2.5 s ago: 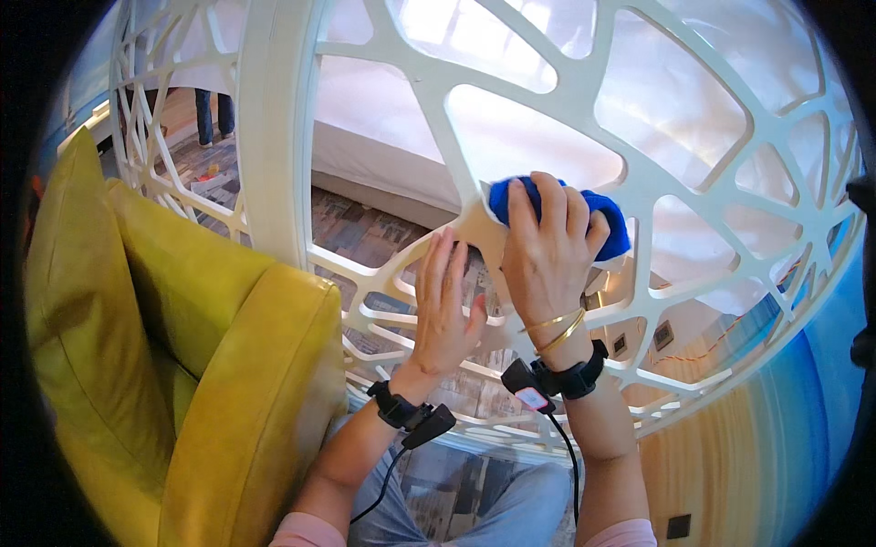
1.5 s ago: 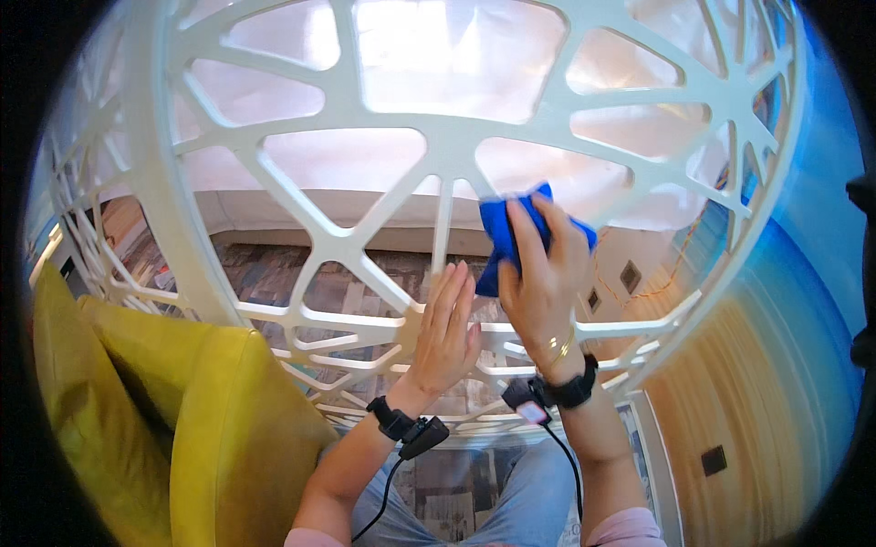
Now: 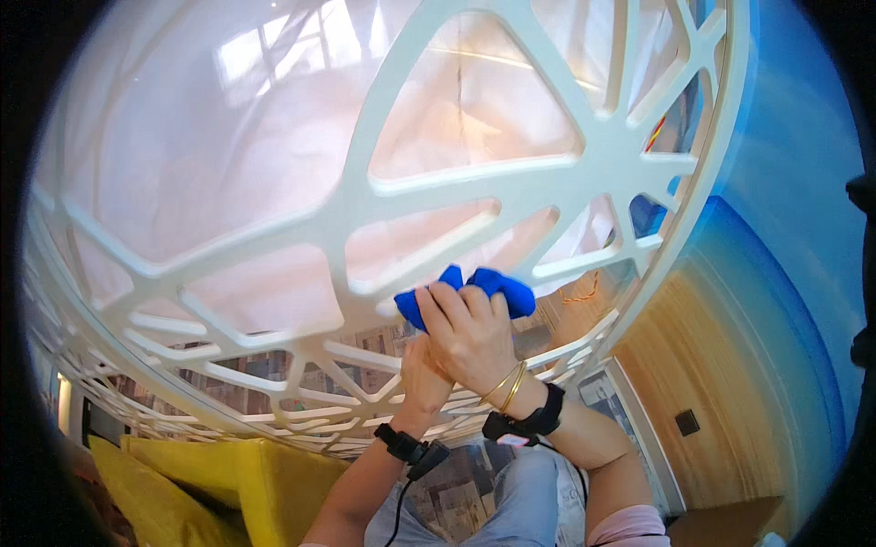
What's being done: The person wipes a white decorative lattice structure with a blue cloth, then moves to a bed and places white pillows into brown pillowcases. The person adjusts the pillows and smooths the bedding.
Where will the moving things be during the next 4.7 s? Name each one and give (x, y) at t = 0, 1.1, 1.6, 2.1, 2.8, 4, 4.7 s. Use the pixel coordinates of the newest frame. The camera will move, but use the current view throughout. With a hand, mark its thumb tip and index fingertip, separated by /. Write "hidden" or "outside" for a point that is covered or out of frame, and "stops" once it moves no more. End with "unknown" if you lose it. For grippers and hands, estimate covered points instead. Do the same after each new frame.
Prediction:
blue cleaning cloth: (465, 294) (558, 300) (560, 306) (607, 219) (590, 222) (505, 297) (496, 64)
left hand: (461, 355)/(452, 335) (510, 319)/(497, 292) (511, 324)/(509, 290) (520, 364)/(545, 294) (394, 281)/(400, 227) (399, 269)/(393, 233) (407, 238)/(387, 146)
right hand: (439, 325)/(426, 292) (524, 314)/(532, 274) (528, 316)/(542, 284) (574, 248)/(572, 195) (551, 244)/(547, 184) (449, 309)/(441, 279) (423, 124)/(416, 46)

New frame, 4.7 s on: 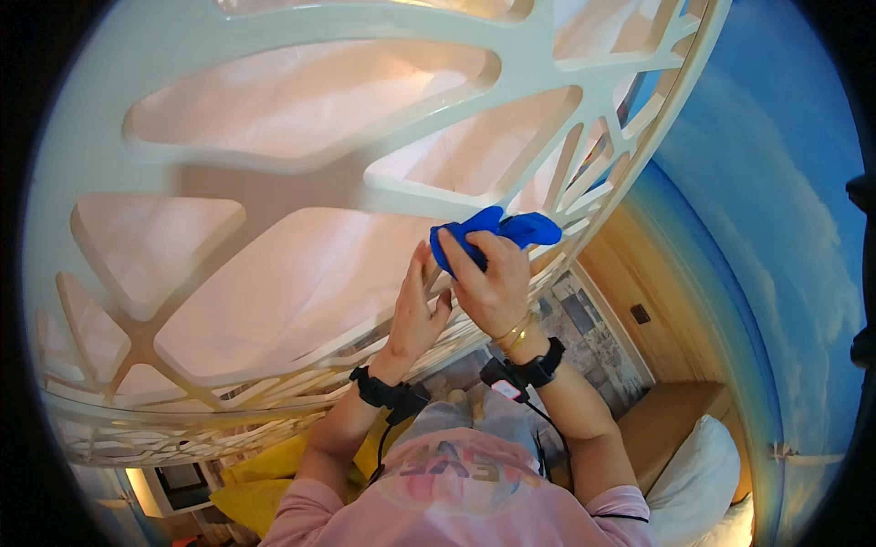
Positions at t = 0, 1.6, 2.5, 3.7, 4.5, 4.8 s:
blue cleaning cloth: (490, 232) (603, 197) (595, 209) (533, 252) (456, 296) (396, 323)
left hand: (447, 293)/(419, 244) (541, 271)/(554, 230) (556, 274)/(566, 240) (532, 293)/(513, 267) (444, 321)/(454, 321) (388, 351)/(400, 343)
right hand: (458, 269)/(448, 234) (569, 211)/(568, 180) (575, 221)/(583, 190) (517, 272)/(512, 246) (444, 324)/(426, 296) (389, 353)/(363, 329)

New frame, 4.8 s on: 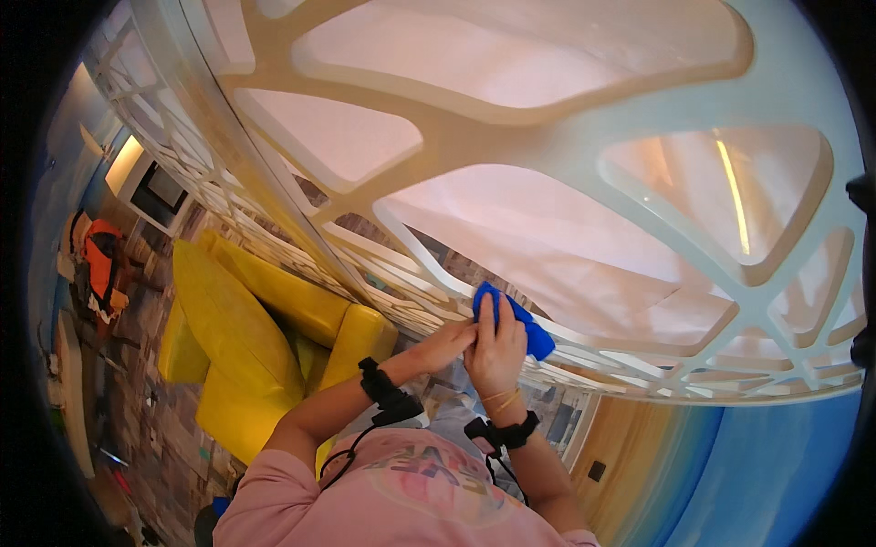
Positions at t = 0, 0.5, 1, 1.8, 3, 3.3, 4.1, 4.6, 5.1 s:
blue cleaning cloth: (515, 320) (498, 325) (417, 282) (357, 242) (452, 199) (501, 191) (306, 111) (342, 126) (575, 225)
left hand: (477, 328)/(485, 328) (472, 335)/(478, 338) (395, 292)/(406, 296) (326, 252)/(347, 248) (347, 295)/(360, 259) (365, 271)/(372, 218) (258, 232)/(287, 155) (276, 248)/(318, 167) (478, 349)/(505, 248)
right hand: (478, 332)/(488, 296) (469, 334)/(483, 305) (388, 299)/(398, 258) (327, 260)/(326, 222) (429, 233)/(401, 186) (484, 215)/(498, 127) (280, 152)/(256, 87) (300, 177)/(274, 111) (513, 248)/(557, 204)

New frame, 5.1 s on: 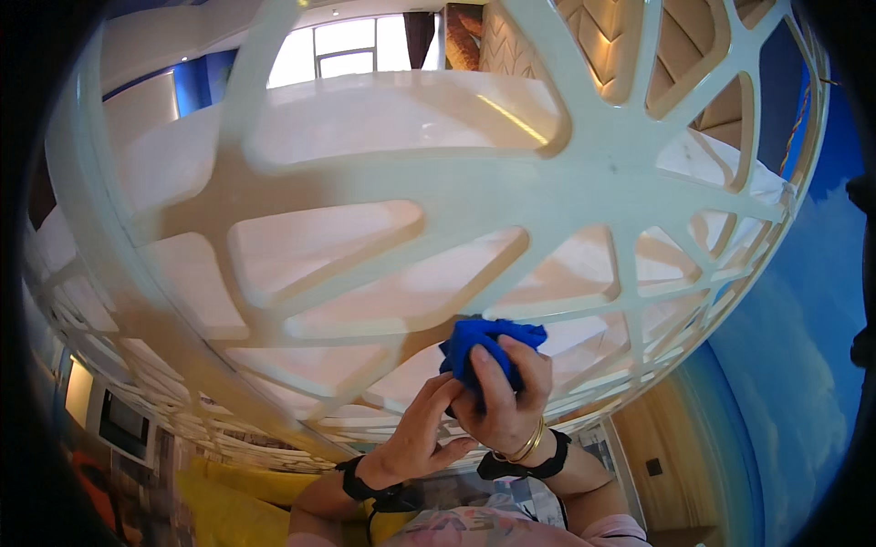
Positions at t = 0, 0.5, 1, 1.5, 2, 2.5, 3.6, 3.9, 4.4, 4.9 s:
blue cleaning cloth: (489, 346) (581, 307) (534, 314) (644, 303) (668, 295) (706, 279) (764, 286) (729, 294) (699, 298) (647, 458)
left hand: (481, 443)/(458, 376) (568, 408)/(549, 337) (528, 422)/(503, 351) (626, 399)/(609, 334) (646, 382)/(637, 337) (697, 357)/(681, 306) (730, 341)/(720, 302) (712, 344)/(704, 314) (689, 345)/(681, 327) (654, 448)/(648, 443)
right hand: (463, 376)/(473, 347) (572, 342)/(572, 298) (504, 358)/(497, 313) (627, 328)/(637, 281) (644, 325)/(663, 280) (699, 295)/(707, 272) (758, 286)/(770, 264) (721, 298)/(737, 279) (697, 304)/(714, 287) (655, 452)/(669, 445)

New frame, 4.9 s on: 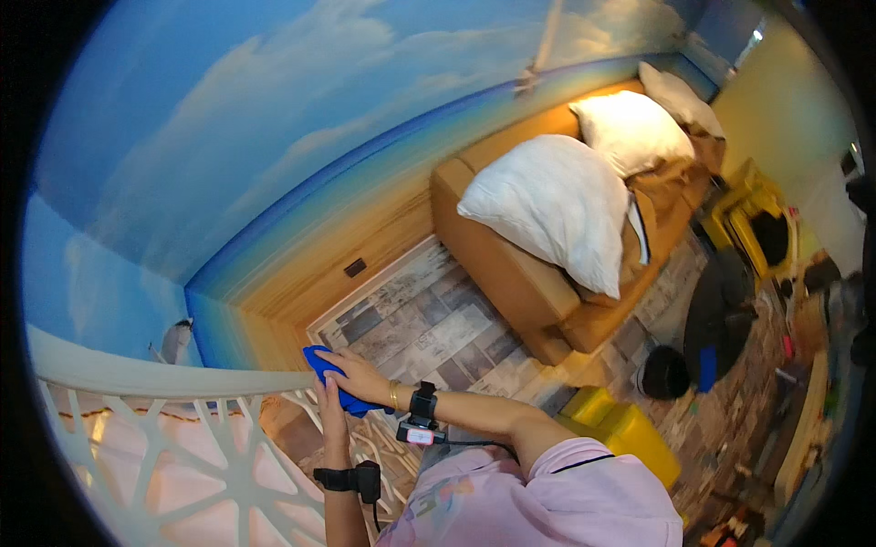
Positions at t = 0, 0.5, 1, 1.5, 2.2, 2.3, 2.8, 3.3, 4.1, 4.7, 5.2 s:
blue cleaning cloth: (339, 379) (428, 403) (541, 361) (646, 327) (644, 294) (645, 295) (671, 273) (698, 311) (711, 306) (711, 306) hidden
left hand: (325, 377)/(322, 364) (421, 381)/(417, 362) (541, 354)/(537, 334) (649, 322)/(647, 313) (654, 270)/(648, 257) (658, 268)/(649, 261) (680, 250)/(677, 246) (704, 291)/(697, 290) (680, 276)/(674, 274) (612, 252)/(608, 236) (578, 281)/(548, 301)
right hand: (329, 374)/(318, 348) (435, 392)/(430, 360) (575, 355)/(574, 346) (677, 322)/(675, 315) (664, 271)/(653, 270) (667, 271)/(656, 272) (684, 271)/(671, 268) (706, 311)/(699, 316) (696, 320)/(692, 322) (664, 268)/(658, 268) (621, 248)/(627, 256)

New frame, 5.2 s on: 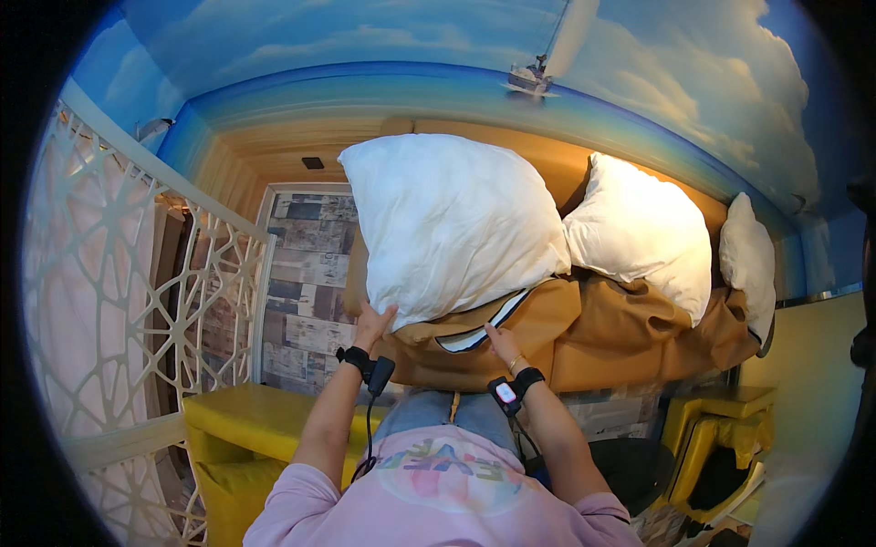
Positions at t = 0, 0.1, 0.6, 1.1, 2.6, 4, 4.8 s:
white pillow: (452, 223) (447, 223) (457, 224) (451, 231) (502, 259) (551, 268) (652, 263)
brown pillowcase: (500, 325) (495, 321) (517, 330) (516, 332) (516, 332) (442, 329) (489, 245)
left hand: (395, 305)/(364, 297) (391, 304)/(375, 305) (487, 316)/(480, 316) (457, 343)/(448, 342) (440, 208)/(412, 203) (464, 372)/(461, 357) (497, 139)/(505, 139)
right hand: (484, 324)/(489, 339) (484, 320)/(485, 336) (494, 347)/(493, 364) (466, 324)/(476, 318) (544, 376)/(560, 374) (616, 284)/(631, 265) (773, 311)/(769, 297)

